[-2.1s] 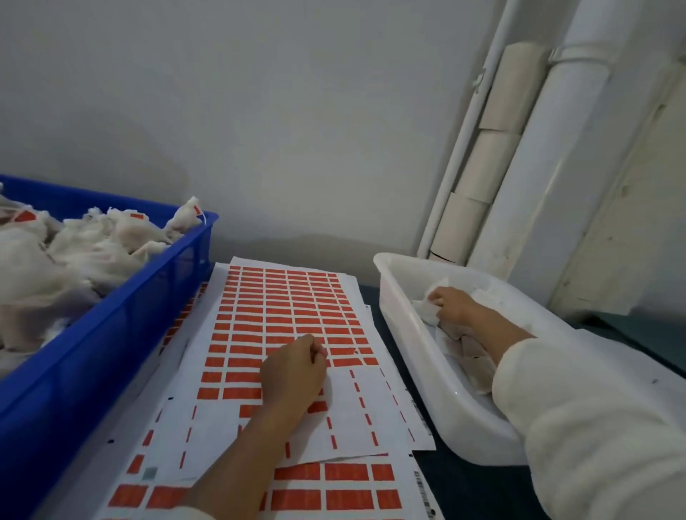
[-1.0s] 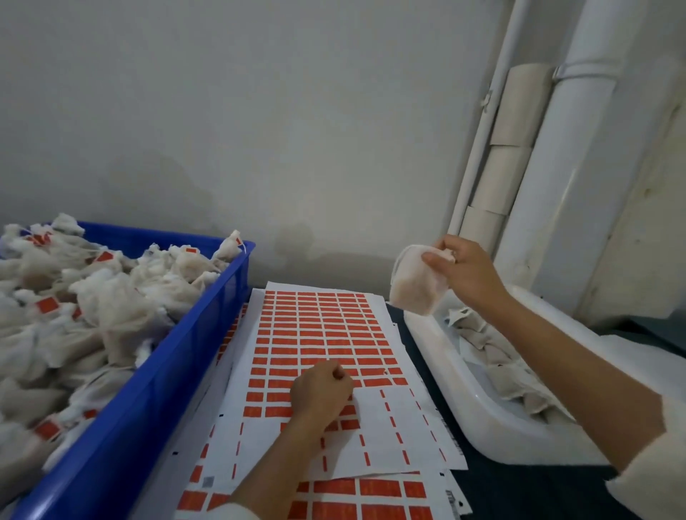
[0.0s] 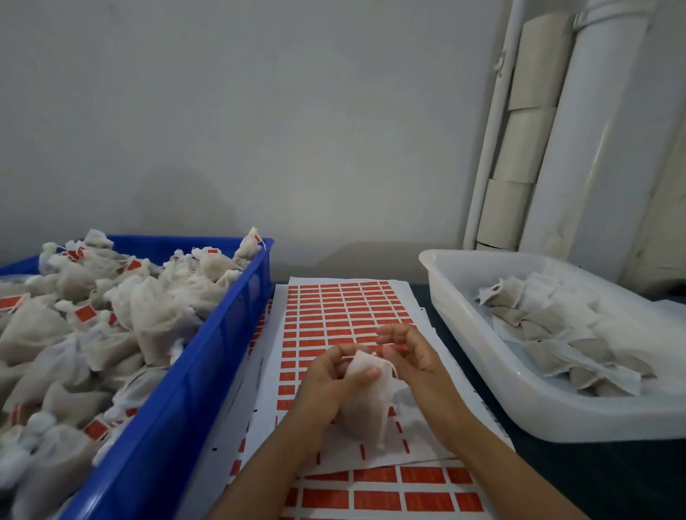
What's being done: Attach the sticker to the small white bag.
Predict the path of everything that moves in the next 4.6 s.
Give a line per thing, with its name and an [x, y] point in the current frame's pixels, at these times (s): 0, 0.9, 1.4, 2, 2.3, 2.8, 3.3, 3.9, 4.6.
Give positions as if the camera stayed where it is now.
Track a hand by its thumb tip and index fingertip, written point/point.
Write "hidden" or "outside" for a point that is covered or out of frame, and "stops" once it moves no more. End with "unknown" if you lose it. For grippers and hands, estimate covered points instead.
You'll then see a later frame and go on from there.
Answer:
small white drawstring bag: [368, 397] [362, 392] [355, 391] [345, 388] [346, 392] [345, 379] [349, 384] [364, 399] [360, 403]
left hand: [377, 362]/[367, 345] [386, 370]/[374, 365] [372, 358]/[370, 357] [355, 353]/[352, 357] [366, 366]/[359, 373] [348, 350]/[361, 359] [361, 356]/[373, 352] [350, 365]/[368, 357] [359, 366]/[353, 360]
right hand: [384, 343]/[374, 335] [380, 365]/[375, 364] [375, 368]/[377, 371] [389, 366]/[399, 379] [400, 357]/[406, 366] [378, 377]/[384, 387] [365, 394]/[354, 388] [370, 389]/[366, 387] [373, 382]/[376, 384]

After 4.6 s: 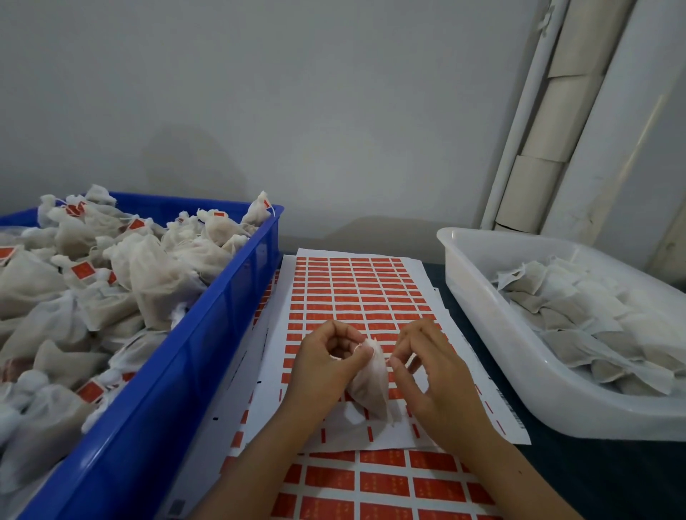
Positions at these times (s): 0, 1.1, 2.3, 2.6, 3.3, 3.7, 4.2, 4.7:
small white drawstring bag: [370, 382] [380, 395] [380, 396] [382, 393] [383, 393] [380, 388] [382, 372] [368, 366]
left hand: [371, 344]/[364, 336] [402, 359]/[387, 336] [382, 349]/[383, 338] [378, 350]/[386, 344] [378, 354]/[381, 351] [377, 346]/[379, 345] [400, 357]/[397, 356] [369, 331]/[385, 346]
right hand: [385, 361]/[389, 364] [392, 345]/[393, 350] [379, 357]/[376, 346] [392, 346]/[387, 336] [389, 352]/[386, 356] [397, 345]/[390, 347] [403, 339]/[400, 341] [414, 332]/[410, 341]

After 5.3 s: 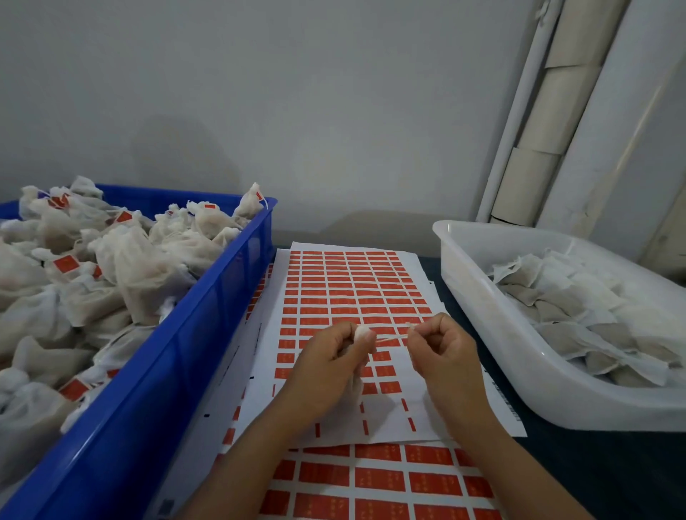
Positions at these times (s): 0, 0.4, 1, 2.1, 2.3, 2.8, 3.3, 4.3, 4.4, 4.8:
small white drawstring bag: [356, 370] [345, 365] [264, 367] [253, 340] [260, 343] hidden hidden [261, 310] [253, 331] [251, 339]
sheet of red stickers: [349, 313] [349, 313] [349, 313] [356, 315] [359, 315] [358, 316] [364, 316] [361, 316] stops
left hand: [369, 324]/[369, 348] [357, 327]/[356, 350] [258, 327]/[258, 339] [307, 355]/[278, 343] [312, 371]/[299, 346] [303, 370]/[295, 349] [307, 364]/[295, 349] [282, 339]/[254, 301] [284, 368]/[251, 321] [276, 381]/[244, 334]
right hand: [404, 326]/[407, 333] [401, 327]/[403, 333] [322, 442]/[320, 379] [348, 413]/[342, 403] [345, 407]/[342, 393] [318, 369]/[338, 351] [314, 373]/[322, 349] [301, 389]/[318, 381] [302, 388]/[319, 377] [309, 371]/[314, 353]

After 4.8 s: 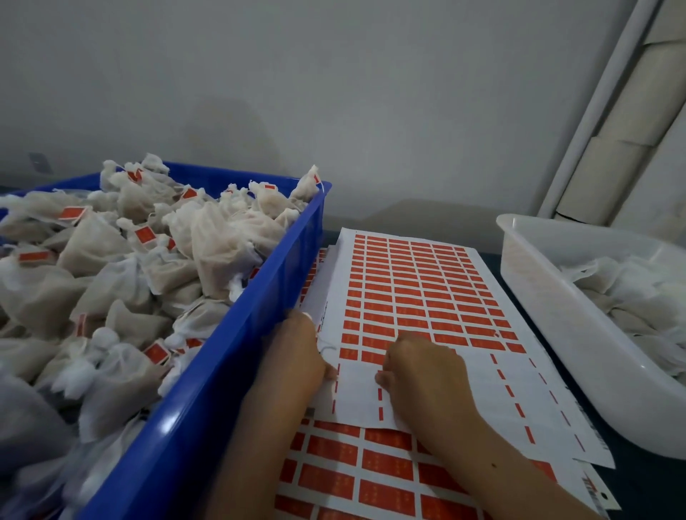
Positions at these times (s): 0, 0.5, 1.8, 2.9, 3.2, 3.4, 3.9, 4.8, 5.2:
small white drawstring bag: [308, 322] [312, 322] [302, 308] [314, 314] [311, 312] [317, 309] [342, 302] [384, 367] [386, 369]
red sticker: [358, 355] [358, 355] [358, 355] [370, 333] [391, 336] [415, 328] [427, 313] [432, 317] [428, 322]
sheet of red stickers: [420, 311] [421, 310] [421, 309] [425, 311] [427, 311] [427, 312] [435, 307] stops
left hand: [331, 366]/[300, 316] [329, 365]/[301, 318] [342, 334]/[313, 318] [348, 338]/[326, 313] [343, 341]/[318, 308] [347, 328]/[317, 296] [345, 259]/[349, 286] [405, 314]/[413, 322] [409, 317]/[418, 326]
right hand: [367, 359]/[371, 342] [366, 363]/[361, 345] [344, 360]/[360, 342] [366, 331]/[368, 339] [400, 320]/[395, 329] [428, 313]/[412, 318] [424, 312]/[415, 320] [428, 311]/[438, 301] [423, 316]/[431, 307]

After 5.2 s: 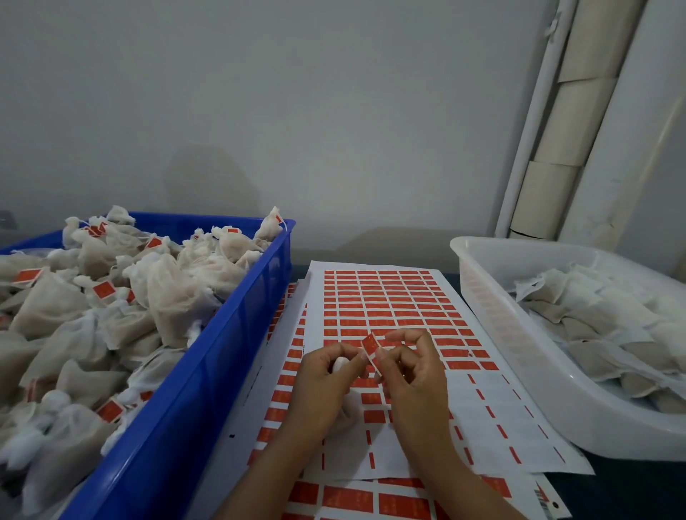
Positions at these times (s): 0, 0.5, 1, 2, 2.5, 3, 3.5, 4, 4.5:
small white drawstring bag: [346, 401] [348, 402] [347, 400] [344, 401] [345, 403] [337, 407] stops
red sticker: [373, 352] [376, 351] [373, 354] [369, 355] [372, 361] stops
left hand: [365, 347]/[373, 355] [361, 351]/[374, 357] [368, 349]/[371, 356] [369, 348]/[365, 359] [374, 353]/[369, 358] [354, 339]/[365, 360] [359, 349]/[362, 358] [356, 350]/[356, 350] [366, 355]/[368, 356]
right hand: [377, 345]/[384, 335] [376, 345]/[386, 336] [384, 340]/[385, 322] [383, 341]/[380, 356] [374, 351]/[374, 352] [387, 354]/[381, 356] [385, 374]/[395, 328] [376, 385]/[379, 367] [371, 356]/[372, 362]

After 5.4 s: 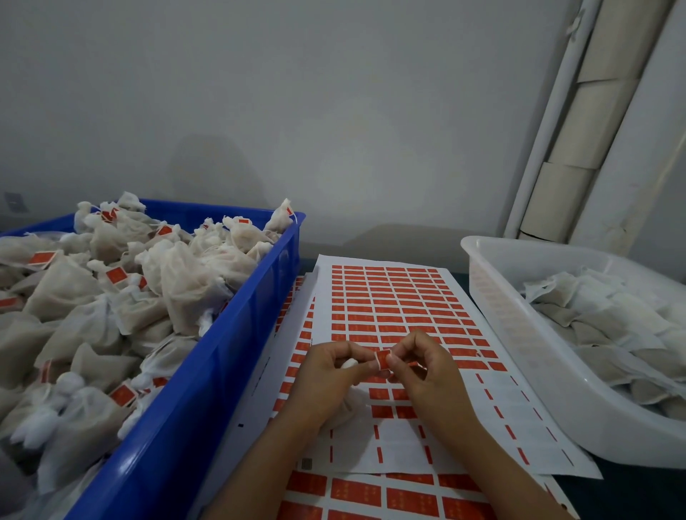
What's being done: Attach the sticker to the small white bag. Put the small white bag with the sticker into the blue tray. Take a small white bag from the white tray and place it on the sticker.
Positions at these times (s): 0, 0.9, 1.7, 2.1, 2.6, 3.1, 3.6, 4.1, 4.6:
small white drawstring bag: [348, 401] [350, 399] [349, 398] [345, 392] [342, 360] [233, 191] [123, 264] [126, 269] [129, 276]
red sticker: [383, 360] [382, 358] [386, 359] [385, 356] [316, 272] [245, 186] hidden hidden hidden
left hand: [377, 357]/[381, 359] [378, 358]/[379, 365] [382, 362]/[381, 374] [371, 406]/[343, 383] [351, 360]/[327, 356] [233, 192]/[223, 219] [149, 283]/[113, 270] [275, 177]/[273, 182] [380, 329]/[382, 334]
right hand: [384, 351]/[387, 356] [384, 348]/[396, 338] [383, 352]/[380, 369] [396, 345]/[387, 372] [407, 344]/[389, 370] [403, 344]/[387, 373] [399, 344]/[386, 374] [398, 346]/[384, 370] [448, 313]/[432, 329]

